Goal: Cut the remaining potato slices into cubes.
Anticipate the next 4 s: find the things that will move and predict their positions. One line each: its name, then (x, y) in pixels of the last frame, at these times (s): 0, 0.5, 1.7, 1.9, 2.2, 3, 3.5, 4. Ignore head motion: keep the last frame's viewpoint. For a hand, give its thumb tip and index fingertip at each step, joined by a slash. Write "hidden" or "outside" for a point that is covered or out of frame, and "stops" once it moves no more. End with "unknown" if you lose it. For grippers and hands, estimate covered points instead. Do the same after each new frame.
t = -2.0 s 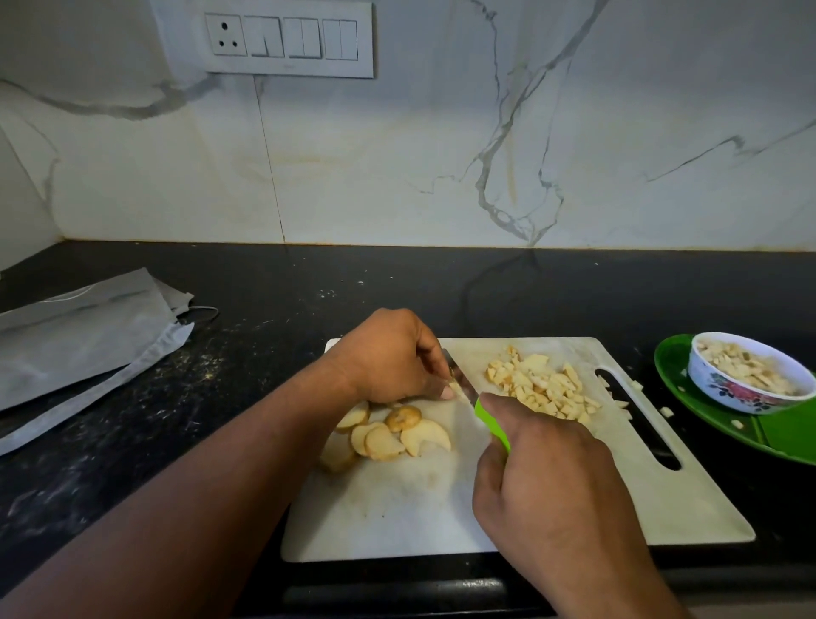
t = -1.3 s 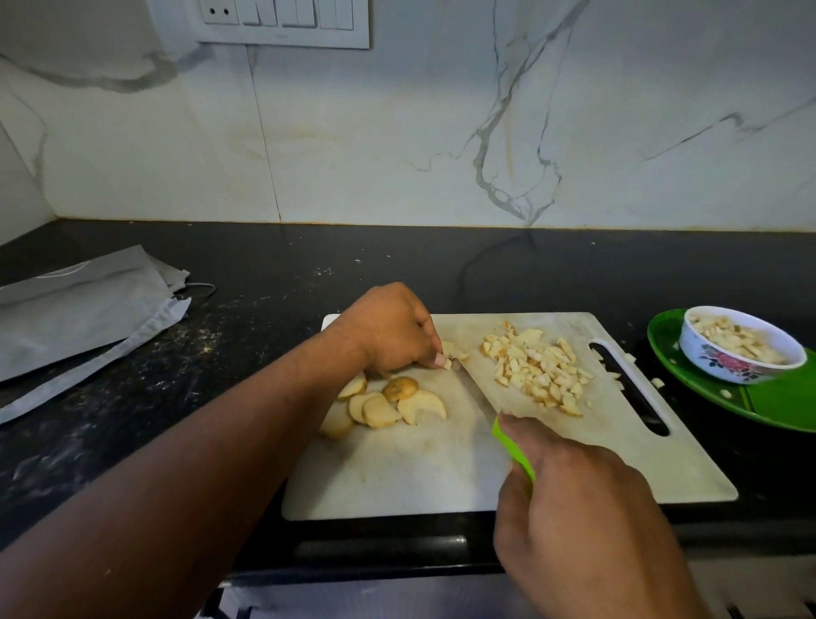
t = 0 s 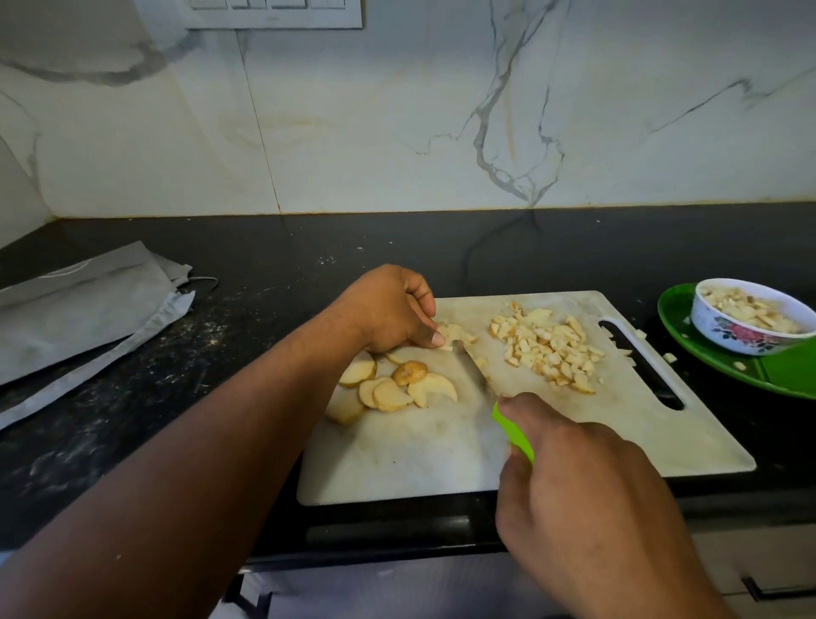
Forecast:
green-handled knife: (496, 408) (462, 366) (489, 359) (498, 357) (466, 381) (477, 380) (502, 384) (513, 366)
round potato slice: (357, 369) (357, 369) (357, 369) (357, 369) (357, 369) (360, 366) (382, 311) (437, 325)
left hand: (442, 342)/(435, 318) (435, 339)/(437, 319) (457, 329)/(475, 304) (469, 309)/(485, 296) (448, 283)/(453, 282) (354, 397)/(378, 345) (398, 330)/(400, 300) (436, 343)/(446, 309)
right hand: (495, 426)/(489, 363) (459, 381)/(460, 335) (486, 373)/(489, 330) (492, 373)/(498, 332) (462, 397)/(463, 355) (477, 391)/(473, 350) (504, 401)/(499, 360) (518, 387)/(511, 343)

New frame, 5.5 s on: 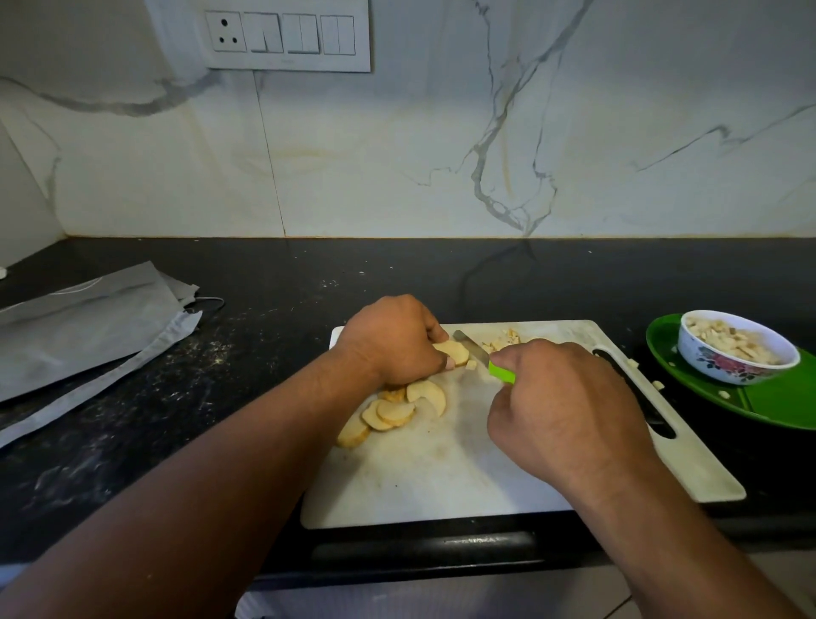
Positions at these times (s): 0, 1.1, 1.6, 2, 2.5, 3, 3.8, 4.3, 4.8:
green-handled knife: (491, 364) (475, 363) (480, 359) (493, 409) (476, 400) (456, 372) (526, 353) (514, 363) (492, 383)
round potato slice: (450, 352) (454, 355) (450, 352) (448, 353) (451, 350) (452, 349) (472, 349) (442, 354) (441, 355)
left hand: (451, 355)/(445, 336) (450, 360)/(435, 357) (429, 354)/(436, 351) (435, 354)/(434, 350) (435, 353)/(432, 352) (430, 354)/(430, 352) (488, 350)/(453, 337) (434, 366)/(465, 353) (437, 375)/(438, 337)
right hand: (495, 379)/(487, 339) (471, 374)/(470, 337) (480, 373)/(473, 328) (488, 416)/(471, 355) (474, 413)/(461, 358) (451, 386)/(447, 348) (533, 391)/(531, 351) (524, 403)/(516, 360) (499, 416)/(486, 373)

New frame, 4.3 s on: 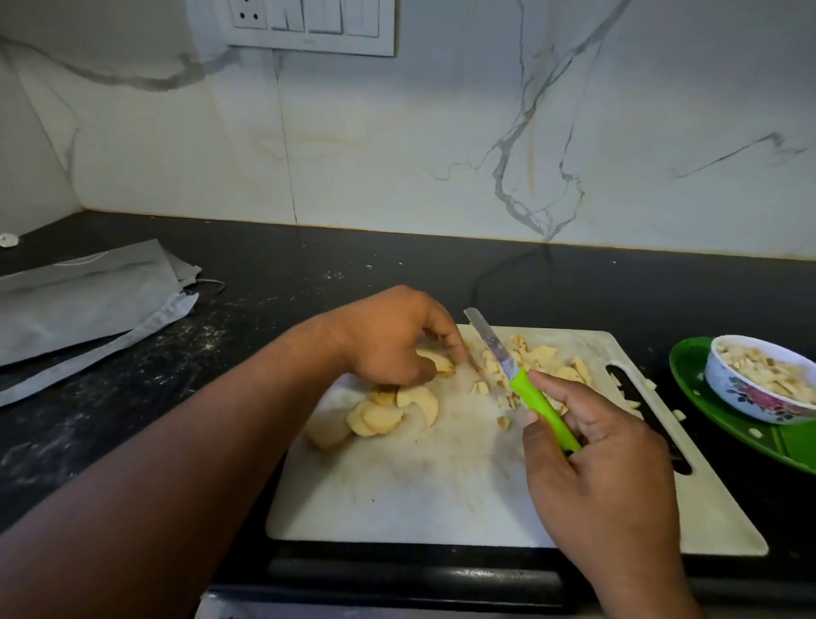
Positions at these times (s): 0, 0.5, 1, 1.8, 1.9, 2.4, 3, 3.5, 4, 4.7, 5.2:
green-handled knife: (516, 376) (490, 397) (482, 387) (511, 443) (494, 395) (489, 427) (484, 433) (454, 380) (471, 452) (431, 402) (479, 409)
round potato slice: (436, 361) (436, 361) (444, 365) (444, 370) (445, 370) (438, 362) (437, 362) (439, 361) (433, 368) (435, 365) (471, 367)
left hand: (431, 371)/(466, 361) (433, 382)/(440, 340) (441, 374)/(439, 357) (447, 375)/(440, 364) (447, 376)/(435, 366) (446, 377)/(429, 369) (442, 380)/(418, 365) (427, 368)/(427, 361) (432, 372)/(429, 361) (411, 320)/(416, 331) (426, 323)/(428, 336)
right hand: (524, 422)/(519, 373) (494, 435)/(485, 385) (486, 415)/(474, 364) (505, 458)/(485, 378) (498, 445)/(489, 398) (479, 440)/(471, 355) (480, 449)/(466, 366) (449, 394)/(450, 349) (466, 485)/(446, 406) (431, 423)/(428, 369) (474, 437)/(475, 380)

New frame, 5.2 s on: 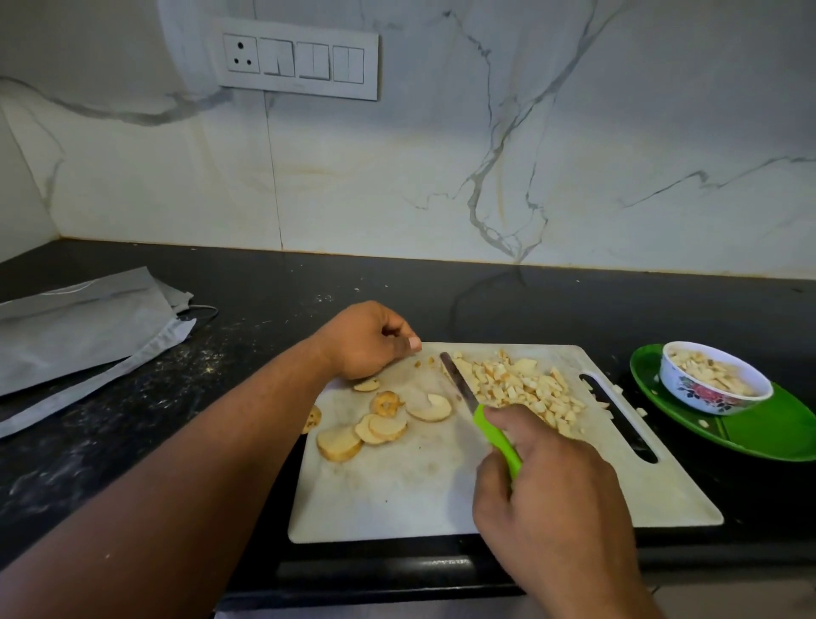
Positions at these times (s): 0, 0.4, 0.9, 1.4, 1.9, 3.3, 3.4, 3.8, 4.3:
green-handled knife: (478, 411) (478, 399) (465, 399) (519, 429) (475, 405) (462, 398) (463, 408) (470, 460) (503, 416)
crescent-shaped potato slice: (431, 408) (431, 408) (444, 398) (426, 386) (440, 382) (436, 381) (436, 382) (446, 385) (450, 380)
left hand: (420, 339)/(421, 351) (413, 351)/(418, 363) (444, 418)/(441, 403) (439, 379)/(444, 357) (441, 393)/(435, 382) (428, 386)/(429, 383) (428, 385)/(429, 383) (432, 386)/(430, 383) (455, 398)/(458, 368)
right hand: (475, 435)/(473, 385) (481, 416)/(478, 377) (467, 411)/(462, 367) (517, 459)/(508, 408) (476, 417)/(468, 369) (461, 417)/(453, 375) (463, 424)/(454, 374) (461, 489)/(462, 405) (504, 473)/(495, 422)

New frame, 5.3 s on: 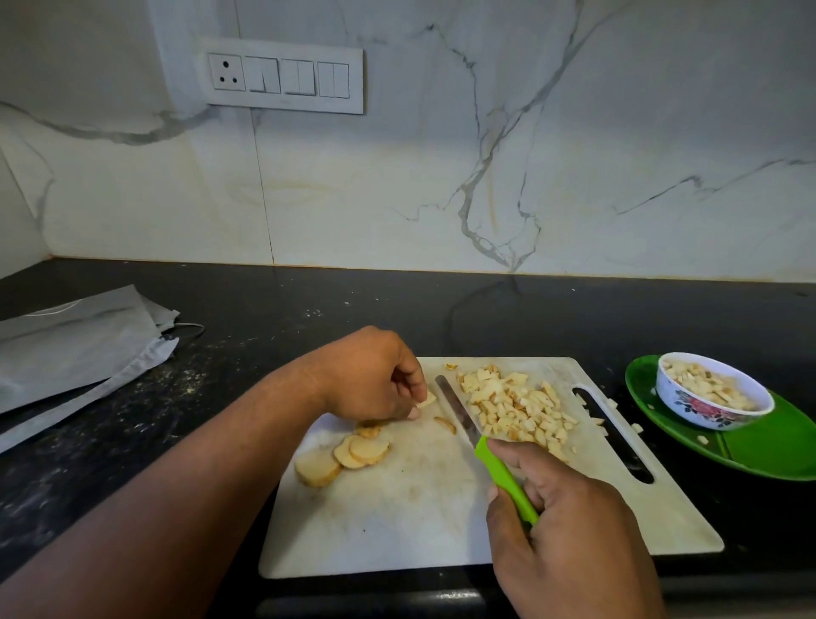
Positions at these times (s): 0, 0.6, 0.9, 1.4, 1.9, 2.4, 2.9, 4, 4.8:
green-handled knife: (481, 444) (459, 435) (468, 467) (450, 441) (462, 474) (431, 426) (449, 476) (469, 436) (469, 440)
left hand: (415, 407)/(426, 400) (427, 404)/(422, 401) (428, 404)/(421, 400) (420, 403)/(419, 398) (421, 403)/(419, 397) (413, 397)/(406, 357) (413, 395)/(411, 362) (377, 460)/(398, 437) (377, 458)/(391, 433)
right hand: (471, 495)/(465, 440) (448, 460)/(444, 394) (452, 490)/(447, 416) (441, 486)/(431, 425) (451, 492)/(451, 414) (427, 451)/(426, 400) (440, 500)/(442, 419) (465, 460)/(461, 406) (473, 487)/(465, 445)

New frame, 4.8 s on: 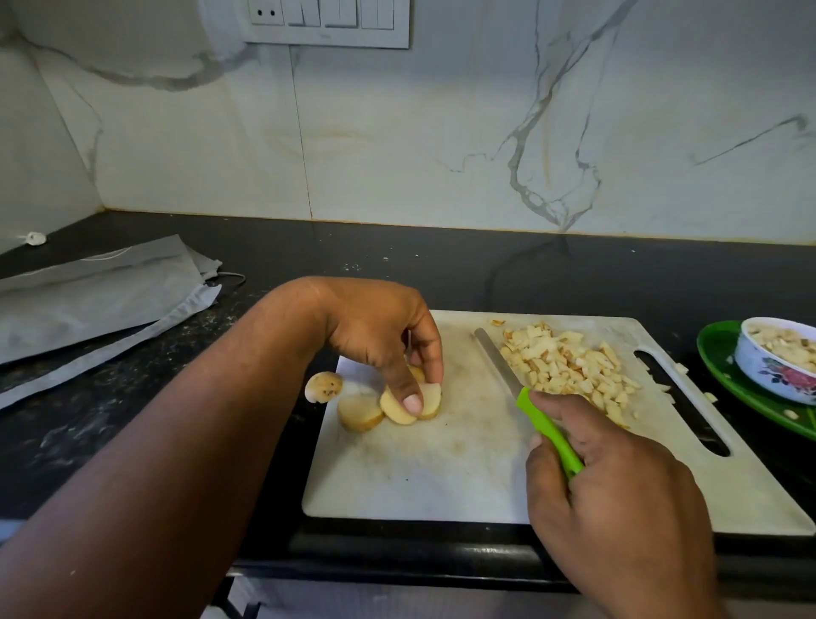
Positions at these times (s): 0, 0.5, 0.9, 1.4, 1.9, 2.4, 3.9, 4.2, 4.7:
green-handled knife: (523, 396) (525, 394) (526, 397) (519, 388) (507, 399) (490, 380) (536, 378) (531, 383) (502, 366)
small round potato slice: (425, 400) (464, 348) (460, 344) (461, 353) (464, 351) (459, 347) (473, 337) (449, 344) (462, 344)
left hand: (421, 410)/(435, 386) (461, 361)/(462, 342) (467, 360)/(479, 322) (453, 352)/(455, 345) (458, 349)/(455, 343) (448, 342)/(450, 341) (472, 326)/(459, 333) (452, 357)/(461, 336) (458, 337)/(458, 337)
right hand: (526, 444)/(517, 401) (530, 441)/(524, 394) (535, 435)/(533, 392) (528, 421)/(523, 377) (514, 445)/(505, 396) (493, 412)/(485, 368) (545, 427)/(536, 380) (542, 429)/(531, 385) (502, 397)/(495, 352)

